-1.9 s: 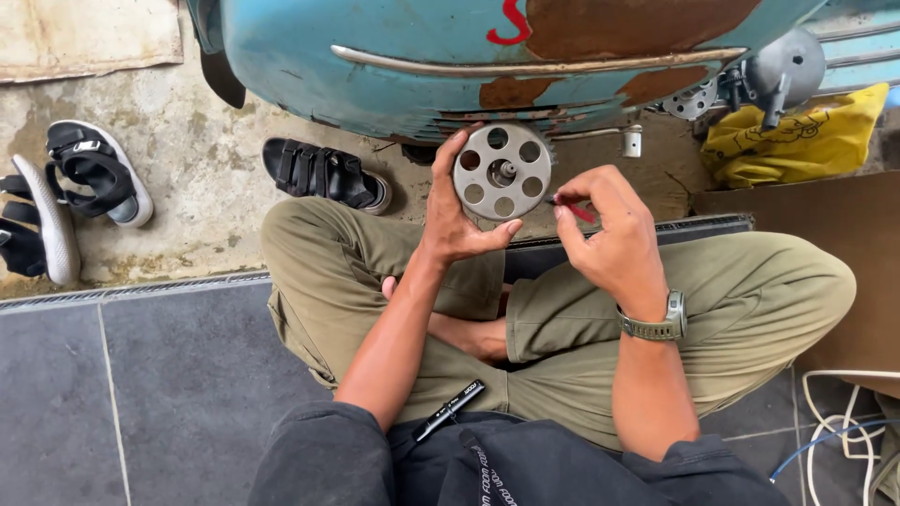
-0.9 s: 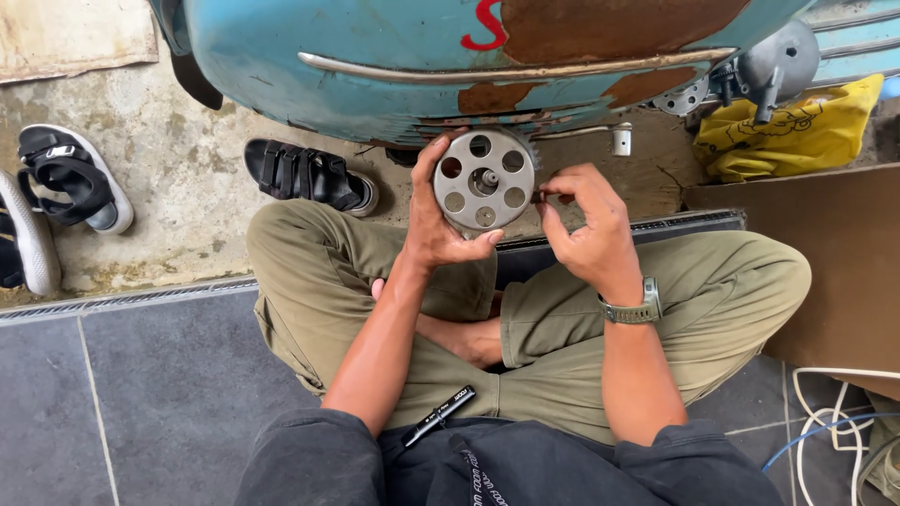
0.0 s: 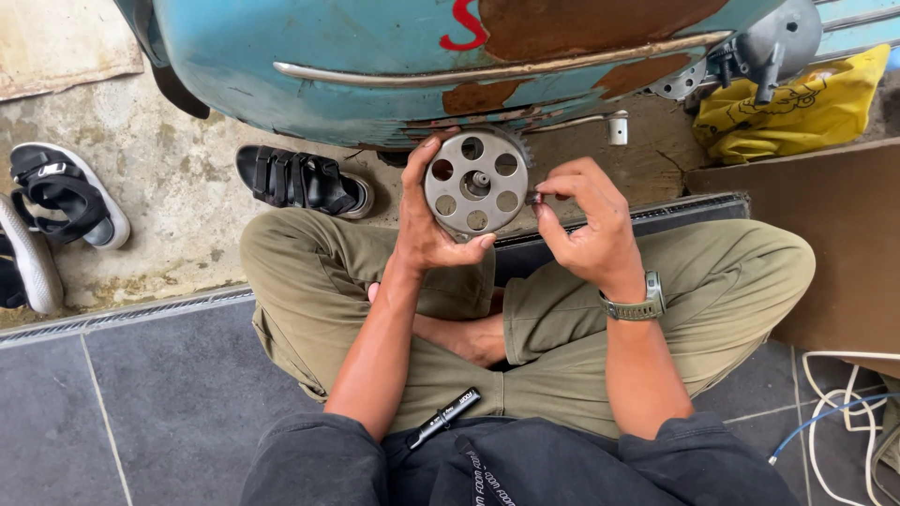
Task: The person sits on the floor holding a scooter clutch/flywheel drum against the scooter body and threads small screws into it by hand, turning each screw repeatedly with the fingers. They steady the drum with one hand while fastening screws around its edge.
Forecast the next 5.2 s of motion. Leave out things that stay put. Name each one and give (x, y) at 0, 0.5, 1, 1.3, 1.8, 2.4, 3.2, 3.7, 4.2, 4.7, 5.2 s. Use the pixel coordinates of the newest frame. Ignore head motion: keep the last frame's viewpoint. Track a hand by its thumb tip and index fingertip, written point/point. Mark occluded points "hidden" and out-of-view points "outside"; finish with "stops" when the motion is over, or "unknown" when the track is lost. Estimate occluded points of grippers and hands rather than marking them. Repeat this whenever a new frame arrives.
small dark screw piece with red tab: (534, 197) (542, 175) (543, 178) (543, 178) (541, 178) (541, 181) (542, 187) (544, 178) (542, 184) (541, 186) (542, 197)
right hand: (537, 201)/(539, 189) (547, 176)/(546, 166) (546, 182)/(545, 168) (545, 184)/(546, 169) (545, 182)/(547, 170) (546, 184)/(547, 174) (543, 192)/(545, 177) (549, 183)/(549, 169) (543, 191)/(547, 174) (546, 189)/(546, 178) (544, 200)/(546, 187)

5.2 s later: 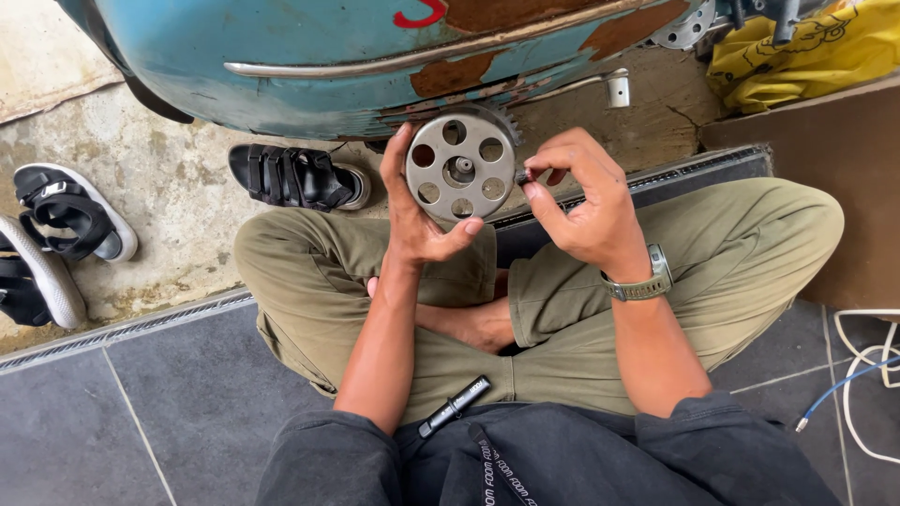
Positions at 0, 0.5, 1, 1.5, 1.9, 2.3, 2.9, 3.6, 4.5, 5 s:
small dark screw piece with red tab: (523, 177) (520, 183) (519, 190) (516, 196) (521, 193) (531, 173) (524, 181) stops
right hand: (526, 181)/(526, 166) (524, 191)/(526, 178) (521, 198)/(527, 190) (517, 203)/(526, 199) (520, 200)/(529, 194) (532, 175)/(536, 165) (524, 188)/(527, 177) (530, 178)/(527, 166) (521, 186)/(522, 171) (523, 185)/(525, 168)

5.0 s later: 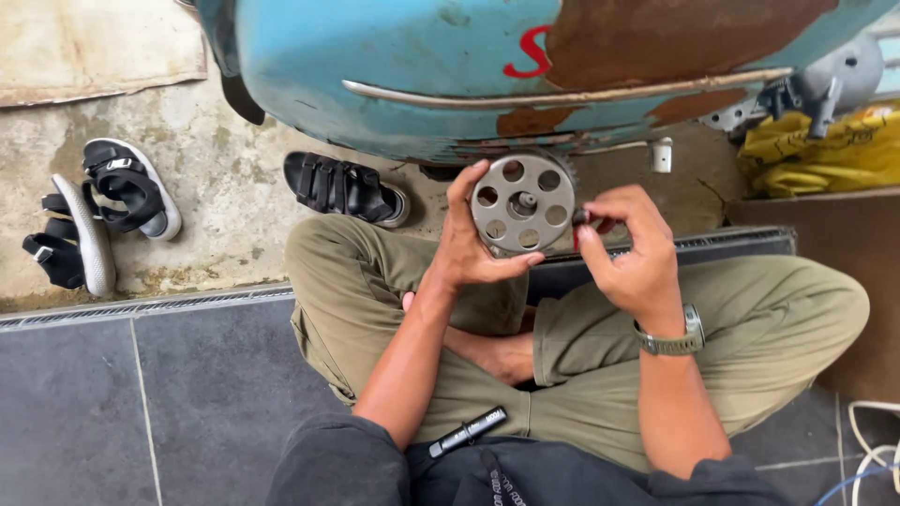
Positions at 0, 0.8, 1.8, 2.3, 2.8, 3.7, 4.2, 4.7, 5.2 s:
round metal clutch drum with holes: (523, 202) (521, 198) (534, 223) (539, 220) (536, 205) (560, 193) (555, 192) (547, 185) (550, 202)
small dark screw piece with red tab: (581, 219) (574, 217) (586, 224) (608, 219) (598, 222) (607, 197) (604, 201) (593, 201) (600, 210)
left hand: (544, 264)/(485, 166) (538, 256)/(482, 161) (561, 275)/(491, 181) (577, 244)/(500, 174) (575, 233)/(517, 170) (587, 229)/(542, 154) (588, 226)/(539, 154) (577, 219)/(530, 145) (577, 238)/(536, 167)
right hand: (581, 225)/(585, 210) (577, 222)/(578, 208) (588, 239)/(590, 225) (606, 232)/(616, 222) (599, 235)/(603, 220) (608, 214)/(611, 197) (606, 214)/(609, 199) (599, 217)/(600, 201) (601, 218)/(604, 209)

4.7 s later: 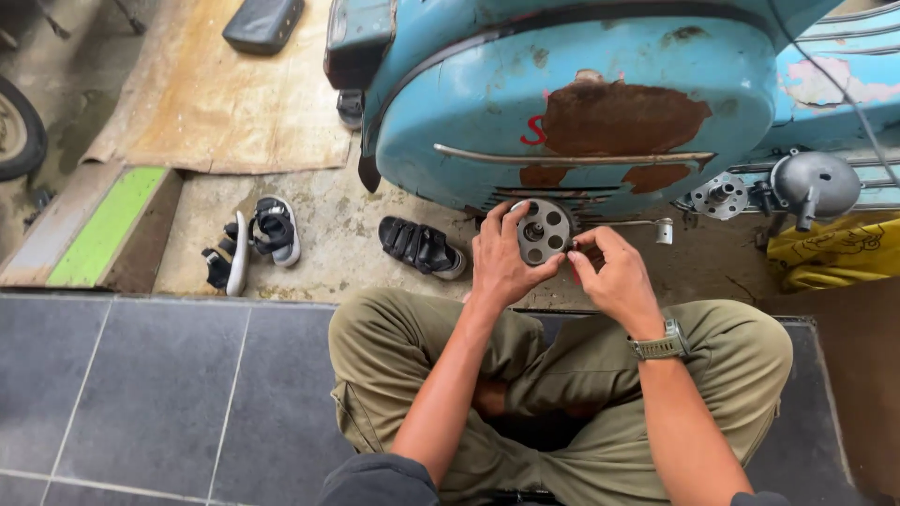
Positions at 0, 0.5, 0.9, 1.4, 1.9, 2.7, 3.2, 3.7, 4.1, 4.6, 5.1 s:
left hand: (560, 259)/(526, 205) (562, 275)/(529, 218) (560, 272)/(529, 213) stops
right hand: (575, 257)/(577, 247) (576, 257)/(577, 250) (571, 254)/(575, 247) (577, 256)/(580, 247) (571, 256)/(577, 249) (571, 260)/(581, 255) (564, 261)/(570, 257) (566, 269)/(572, 264) (583, 253)/(583, 243) (581, 254)/(575, 240) (577, 263)/(577, 255)

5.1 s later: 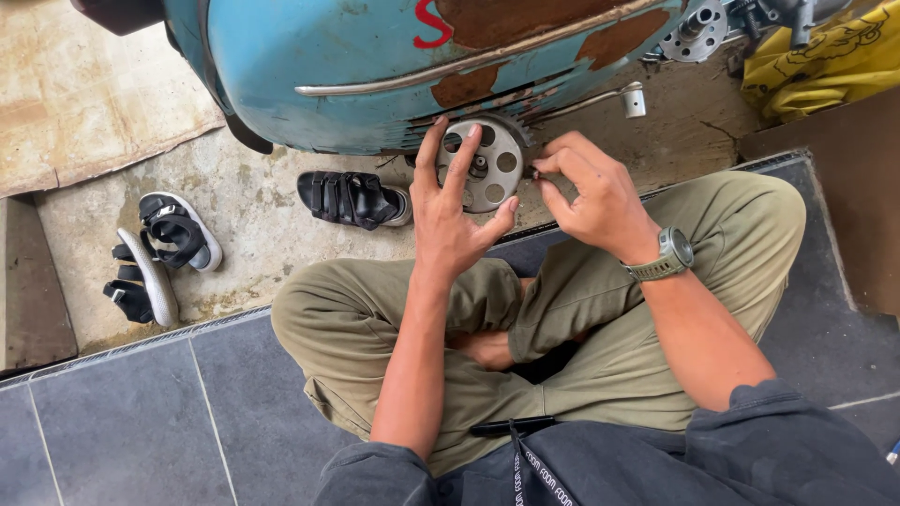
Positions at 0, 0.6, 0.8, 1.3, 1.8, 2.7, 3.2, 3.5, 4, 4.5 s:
left hand: (518, 198)/(479, 127) (520, 198)/(479, 127) (519, 197)/(479, 126) (518, 197)/(478, 127) (520, 198)/(481, 128) (519, 199)/(481, 133) (518, 199)/(480, 133) (527, 200)/(482, 131) (521, 203)/(466, 133) (513, 212)/(455, 129)

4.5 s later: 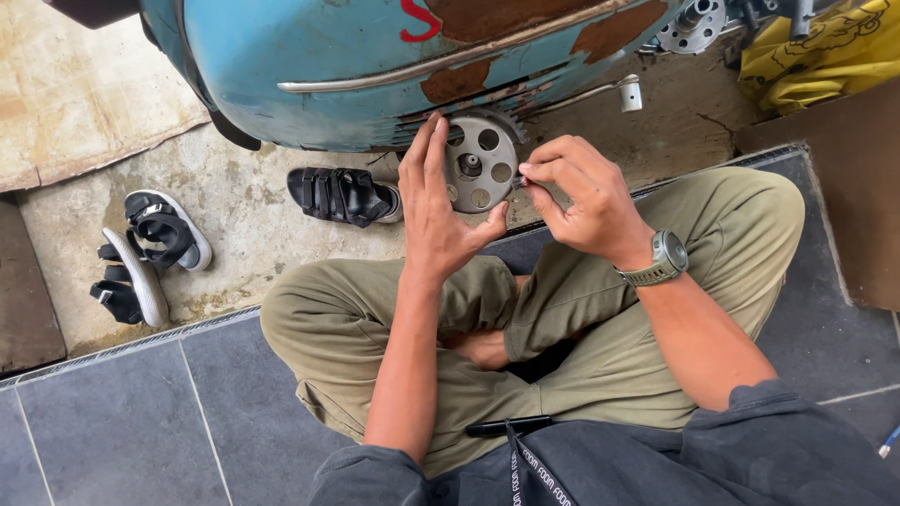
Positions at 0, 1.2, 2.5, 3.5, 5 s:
right hand: (526, 180)/(523, 173) (518, 192)/(528, 192) (521, 194)/(527, 190) (519, 188)/(527, 186) (519, 187)/(531, 183)

